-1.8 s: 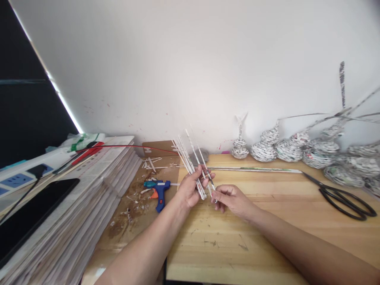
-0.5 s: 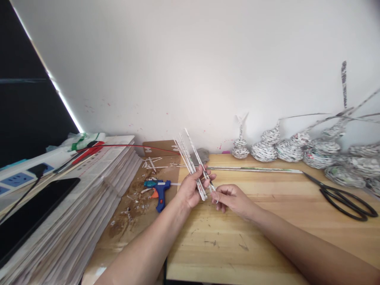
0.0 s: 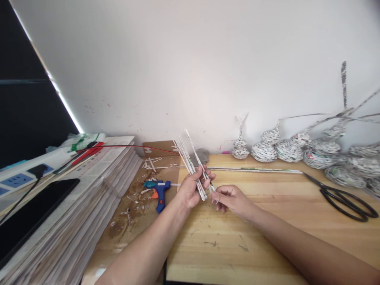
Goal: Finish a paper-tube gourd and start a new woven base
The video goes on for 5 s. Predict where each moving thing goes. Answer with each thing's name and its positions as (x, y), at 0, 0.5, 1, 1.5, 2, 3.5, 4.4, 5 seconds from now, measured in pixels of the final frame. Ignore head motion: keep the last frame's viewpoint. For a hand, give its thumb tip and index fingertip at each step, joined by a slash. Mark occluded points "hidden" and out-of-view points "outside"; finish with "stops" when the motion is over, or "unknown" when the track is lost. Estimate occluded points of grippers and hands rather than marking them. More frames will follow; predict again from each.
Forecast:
bundle of rolled paper tubes: (192, 167) (193, 168) (190, 166) (190, 162) (190, 164) (190, 159) (190, 162) (176, 149)
left hand: (201, 166)/(205, 168) (201, 166)/(205, 168) (202, 166)/(204, 168) (199, 164)/(201, 166) (199, 165)/(201, 165) (204, 165)/(204, 168) (201, 162)/(203, 167) (190, 156)/(194, 159)
right hand: (210, 193)/(214, 203) (211, 193)/(214, 202) (212, 192)/(214, 199) (210, 195)/(216, 201) (209, 196)/(216, 202) (211, 193)/(216, 200) (209, 194)/(214, 203) (205, 197)/(205, 199)

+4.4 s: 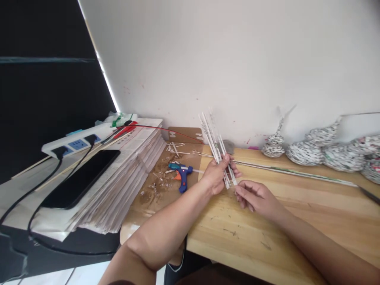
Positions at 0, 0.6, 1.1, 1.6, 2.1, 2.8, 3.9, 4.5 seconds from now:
bundle of rolled paper tubes: (217, 151) (207, 135) (178, 123) (140, 112) (174, 120) (212, 137) (210, 146) (198, 134)
blue hot glue gun: (182, 173) (182, 173) (182, 173) (215, 172) (265, 171) (288, 174) (255, 175) (253, 180)
left hand: (231, 153)/(232, 159) (222, 145)/(225, 148) (204, 144)/(207, 141) (177, 159)/(182, 160) (204, 155)/(200, 151) (226, 161)/(222, 160) (234, 162)/(228, 163) (220, 154)/(217, 155)
right hand: (235, 186)/(238, 196) (228, 188)/(228, 190) (183, 182)/(185, 173) unknown

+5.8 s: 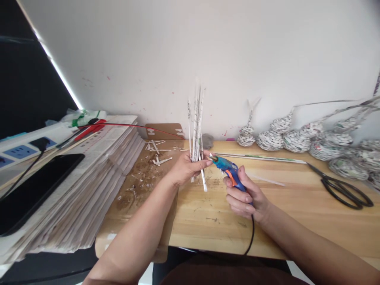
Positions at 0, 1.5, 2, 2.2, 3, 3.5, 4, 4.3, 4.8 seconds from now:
bundle of rolled paper tubes: (197, 135) (145, 122) (189, 132) (193, 126) (210, 125) (215, 124) (109, 127) (154, 104) (214, 155)
blue hot glue gun: (229, 171) (241, 162) (230, 170) (228, 171) (221, 177) (222, 176) (220, 176) (220, 178) (220, 183)
printed paper tube: hidden hidden hidden hidden hidden (215, 149) (220, 159) stops
printed paper tube: hidden hidden hidden hidden (196, 133) (197, 136) (167, 150) (157, 170) (166, 212)
left hand: (214, 162)/(213, 156) (161, 140)/(158, 142) (196, 154)/(194, 150) (201, 156)/(199, 151) (208, 158)/(204, 157) (210, 159)/(206, 157) (185, 140)/(184, 138) (182, 147)/(179, 146) (199, 181)/(197, 176)
right hand: (239, 168)/(231, 186) (252, 160)/(237, 175) (225, 173)/(222, 181) (222, 176)/(225, 185) (217, 184)/(227, 193) (216, 182)/(229, 193) (217, 183)/(227, 192) (217, 185)/(226, 193) (217, 187)/(222, 191)

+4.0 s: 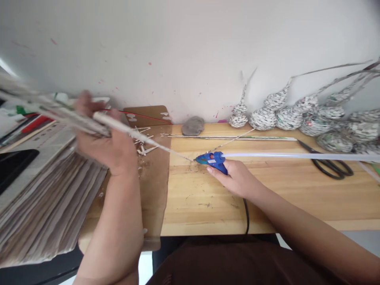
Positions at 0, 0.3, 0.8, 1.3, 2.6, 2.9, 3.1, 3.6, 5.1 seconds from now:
bundle of rolled paper tubes: (50, 109) (119, 76) (205, 139) (208, 139) (195, 126) (159, 121) (172, 114) (195, 105) (219, 116)
blue hot glue gun: (213, 162) (212, 164) (212, 168) (215, 168) (218, 159) (224, 152) (231, 146) (227, 152) (237, 154)
printed paper tube: (140, 136) (130, 164) (152, 210) (159, 218) (158, 215) stops
left hand: (168, 124)/(168, 122) (166, 133)/(163, 132) (191, 168)/(188, 164) (193, 171)/(194, 158) (194, 150)/(187, 153) (171, 126)/(178, 139) (182, 134)/(184, 140) (195, 145)/(194, 141) (199, 148)/(199, 146)
right hand: (209, 169)/(220, 177) (209, 172)/(219, 178) (209, 173)/(215, 176) (212, 173)/(220, 176) (214, 167)/(225, 176) (218, 157)/(218, 165) (222, 153)/(221, 158) (218, 165)/(219, 167) (227, 167)/(222, 166)

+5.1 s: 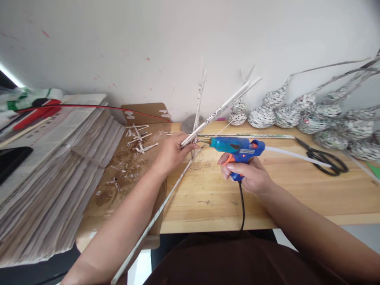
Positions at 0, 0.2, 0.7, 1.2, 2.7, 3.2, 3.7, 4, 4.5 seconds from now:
bundle of rolled paper tubes: (218, 112) (216, 118) (213, 121) (202, 115) (223, 127) (216, 124) (202, 119) (198, 119) (182, 123)
blue hot glue gun: (236, 150) (229, 145) (214, 157) (214, 158) (209, 170) (209, 168) (209, 163) stops
printed paper tube: hidden hidden hidden hidden (225, 129) (249, 181) stops
printed paper tube: hidden hidden hidden hidden (222, 121) (214, 116) (189, 129) (185, 127) (156, 132)
left hand: (198, 145)/(198, 142) (197, 146)/(197, 144) (194, 147)/(194, 147) (189, 145)/(189, 145) (196, 148)/(198, 145) (193, 146)/(195, 141) (189, 145)/(188, 141) (187, 145)/(186, 141) (181, 144)/(179, 144)
right hand: (227, 164)/(221, 162) (223, 159)/(219, 158) (211, 166)/(222, 173) (211, 166)/(223, 174) (211, 176)/(215, 176) (210, 175)/(214, 175) (208, 170)/(213, 172) (208, 171)/(213, 174) (208, 172)/(212, 176)

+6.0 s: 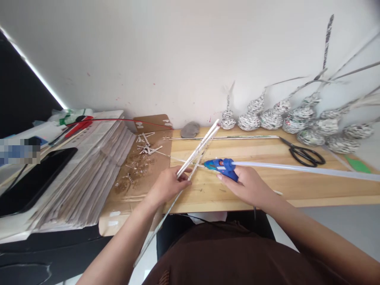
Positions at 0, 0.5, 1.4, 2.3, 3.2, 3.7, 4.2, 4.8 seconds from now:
bundle of rolled paper tubes: (198, 149) (203, 152) (216, 152) (169, 139) (206, 161) (170, 135) (180, 146) (183, 147)
blue hot glue gun: (222, 167) (225, 165) (230, 160) (222, 164) (220, 166) (217, 170) stops
printed paper tube: (168, 212) (178, 217) (178, 216) (176, 213) stops
printed paper tube: (277, 192) (218, 177) (219, 173) (212, 173) (212, 173) hidden hidden hidden
printed paper tube: (172, 158) (174, 162) (179, 153) (177, 157) stops
left hand: (190, 182)/(192, 173) (189, 175)/(190, 173) (197, 166)/(196, 170) (156, 158)/(154, 160) (191, 186)/(193, 180) (179, 161)/(179, 158) (185, 154)/(187, 164) (188, 154)/(188, 162)
right hand: (220, 176)/(233, 185) (220, 171)/(225, 180) (222, 162)/(221, 170) (217, 167)/(217, 175) (214, 173)/(223, 182) (216, 178)/(227, 186) (217, 179)/(227, 188) (219, 178)/(231, 186)

